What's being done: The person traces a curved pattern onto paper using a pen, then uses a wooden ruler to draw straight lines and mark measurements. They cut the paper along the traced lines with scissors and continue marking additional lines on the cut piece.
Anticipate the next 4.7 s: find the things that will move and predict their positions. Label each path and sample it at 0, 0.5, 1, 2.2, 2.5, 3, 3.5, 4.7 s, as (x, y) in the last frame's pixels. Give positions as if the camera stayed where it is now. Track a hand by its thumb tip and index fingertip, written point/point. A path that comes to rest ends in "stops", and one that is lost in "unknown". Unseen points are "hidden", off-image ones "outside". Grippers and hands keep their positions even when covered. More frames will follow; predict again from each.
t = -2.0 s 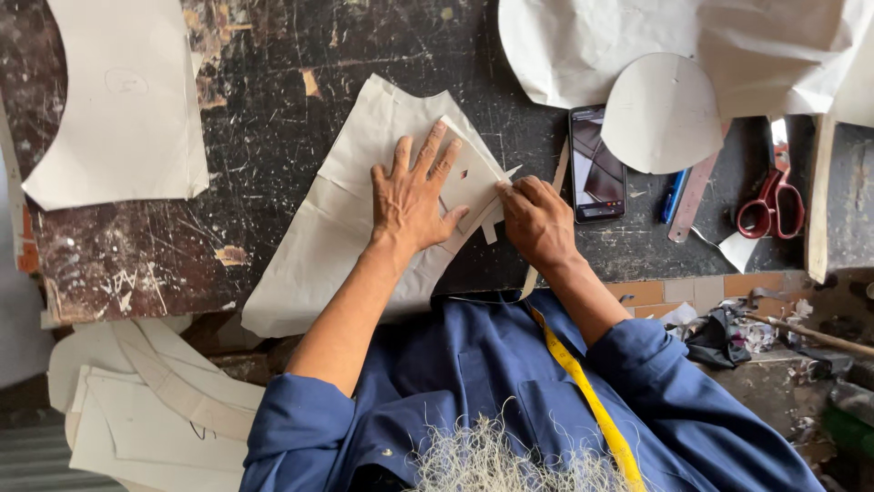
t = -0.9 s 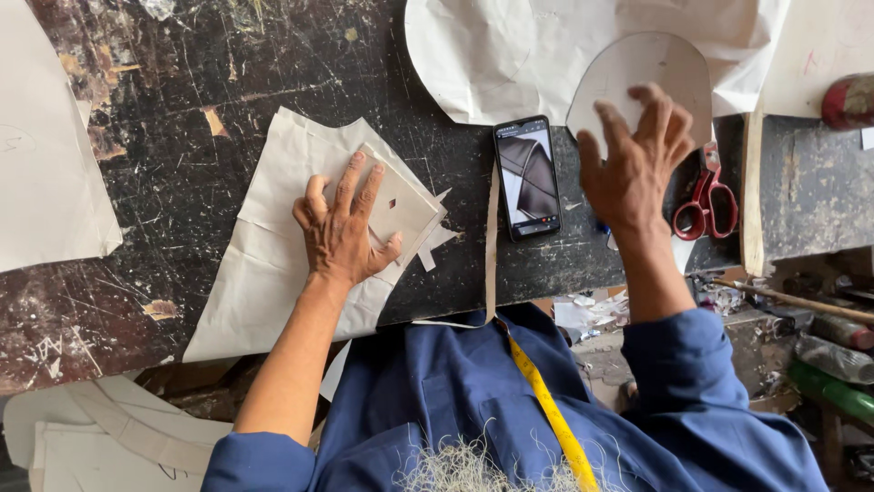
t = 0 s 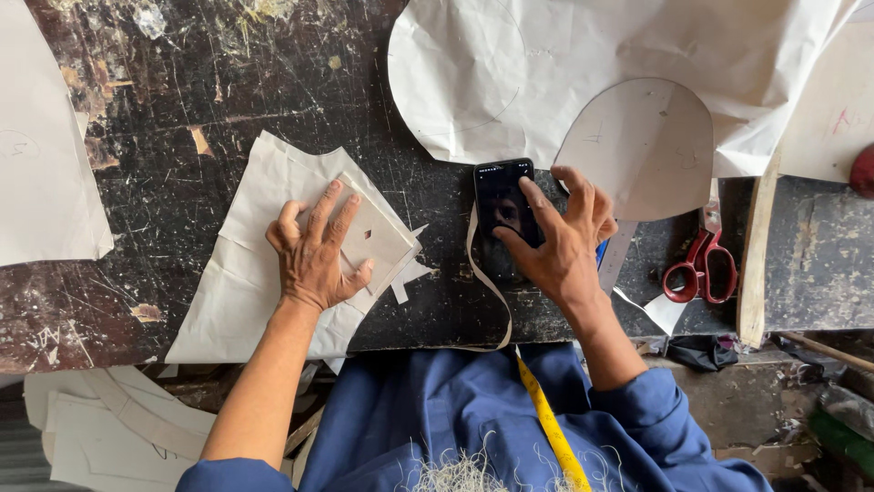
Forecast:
small folded cardboard template with blue printed inside: (369, 234) (371, 236) (371, 234) (373, 236) (373, 235) (374, 233) (375, 228) (387, 226)
left hand: (372, 262)/(356, 198) (373, 261)/(357, 199) (374, 259)/(358, 198) (376, 258)/(360, 199) (375, 258)/(361, 199) (375, 258)/(361, 198) (383, 257)/(367, 196) (396, 264)/(386, 209)
right hand: (502, 238)/(521, 188) (542, 251)/(536, 236) (526, 283)/(522, 258) (506, 289)/(530, 193) (504, 289)/(529, 193) (521, 253)/(519, 233) (425, 266)/(417, 250) (426, 251)/(422, 236)

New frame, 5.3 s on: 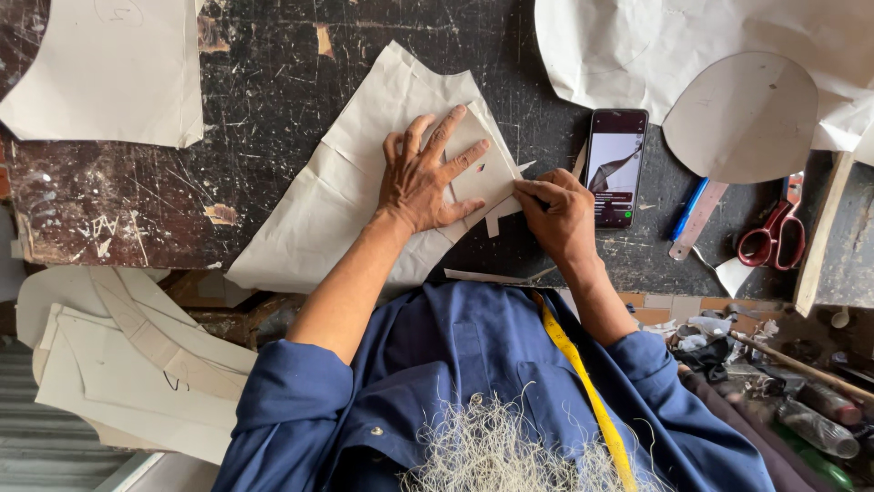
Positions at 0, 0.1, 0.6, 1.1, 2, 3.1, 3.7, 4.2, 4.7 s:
small folded cardboard template with blue printed inside: (481, 167) (480, 167) (481, 168) (488, 165) (472, 138) (485, 144) (456, 169) (271, 104) (283, 105)
blue pen: (690, 209) (690, 209) (690, 209) (690, 209) (484, 200) (736, 171) (812, 223) (819, 205) (757, 255)
long curved wooden ruler: (823, 225) (823, 225) (823, 225) (823, 225) (823, 225) (823, 225) (823, 225) (823, 225) outside
creased paper pattern piece: (358, 178) (358, 178) (358, 178) (358, 178) (358, 178) (358, 178) (358, 178) (358, 178) (396, 168)
left hand: (478, 207)/(487, 149) (479, 207)/(488, 148) (482, 209)/(487, 150) (485, 204)/(480, 141) (589, 178)/(509, 137) (517, 180)/(464, 124) (454, 137)/(425, 124) (230, 136)/(235, 120) (378, 171)/(362, 146)
right hand: (519, 192)/(518, 179) (520, 192)/(518, 179) (518, 192)/(516, 178) (719, 225)/(686, 205) (480, 213)/(480, 193) (720, 180)/(720, 166) (777, 234)/(803, 230) (785, 215)/(824, 210) (837, 237)/(835, 252)

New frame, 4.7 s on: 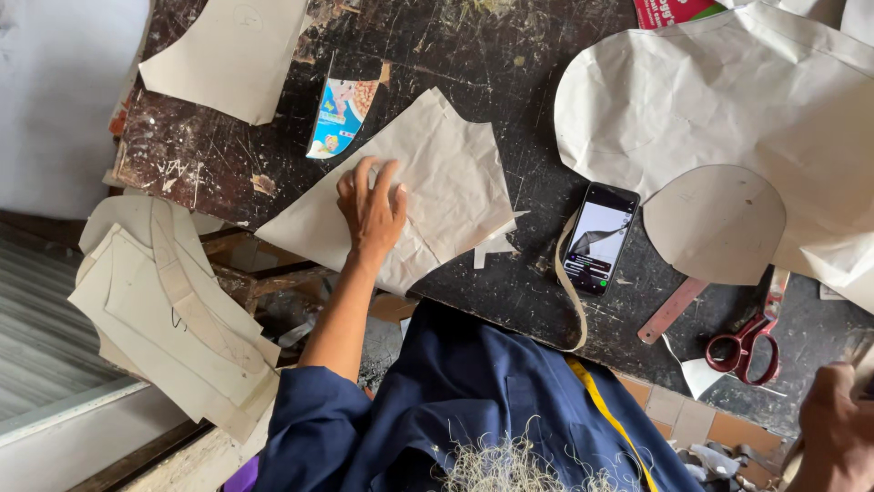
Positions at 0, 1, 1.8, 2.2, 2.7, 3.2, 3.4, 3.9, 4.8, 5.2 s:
blue pen: (727, 362) (470, 434) outside outside (550, 431) (455, 281) (451, 285) (433, 307) (423, 309) (424, 309)
long curved wooden ruler: (854, 376) (455, 460) (458, 350) (478, 360) (479, 122) (410, 106) (418, 114) (428, 126) (434, 131) (434, 139)
creased paper pattern piece: (417, 191) (407, 199) (409, 233) (404, 232) (382, 223) (382, 223) (382, 223) (404, 217) stops
left hand: (403, 191)/(394, 167) (453, 354)/(465, 331) (436, 187)/(464, 149) (448, 231)/(480, 198) (464, 186)/(474, 193) (453, 194)/(463, 209) (426, 212)/(416, 165) (431, 240)/(436, 181) stops
right hand: (832, 378)/(830, 395) (471, 398)/(499, 385) outside outside (519, 392)/(544, 379) (434, 273)/(462, 255) (433, 273)/(466, 261) (430, 285)/(446, 273) (427, 285)/(440, 273) (426, 286)/(438, 273)

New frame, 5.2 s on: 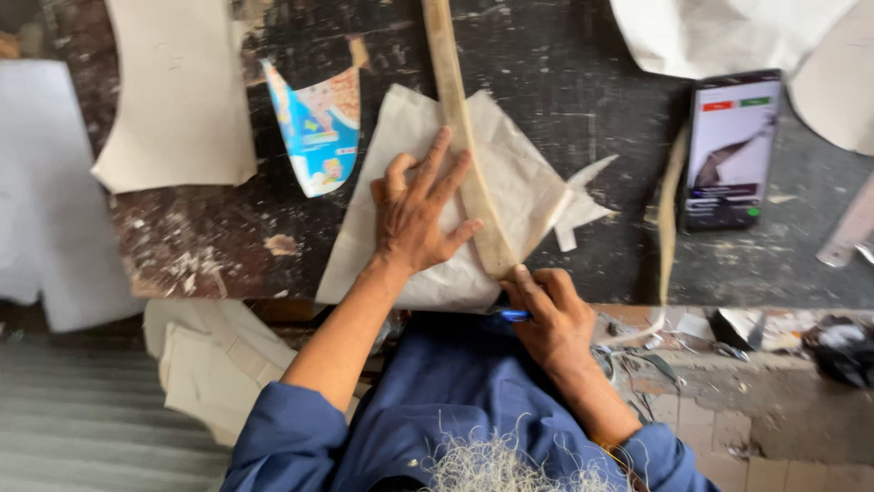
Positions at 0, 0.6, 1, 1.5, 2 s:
blue pen: (515, 316) (515, 315) (516, 315) (622, 268) (873, 151)
long curved wooden ruler: (453, 109) (451, 83) (451, 80) (449, 76) (451, 67)
left hand: (485, 225)/(470, 154) (494, 241)/(470, 153) stops
right hand: (504, 284)/(514, 267) (508, 286)/(520, 266) (509, 287)/(520, 266) (590, 273)/(621, 245) (800, 182)/outside

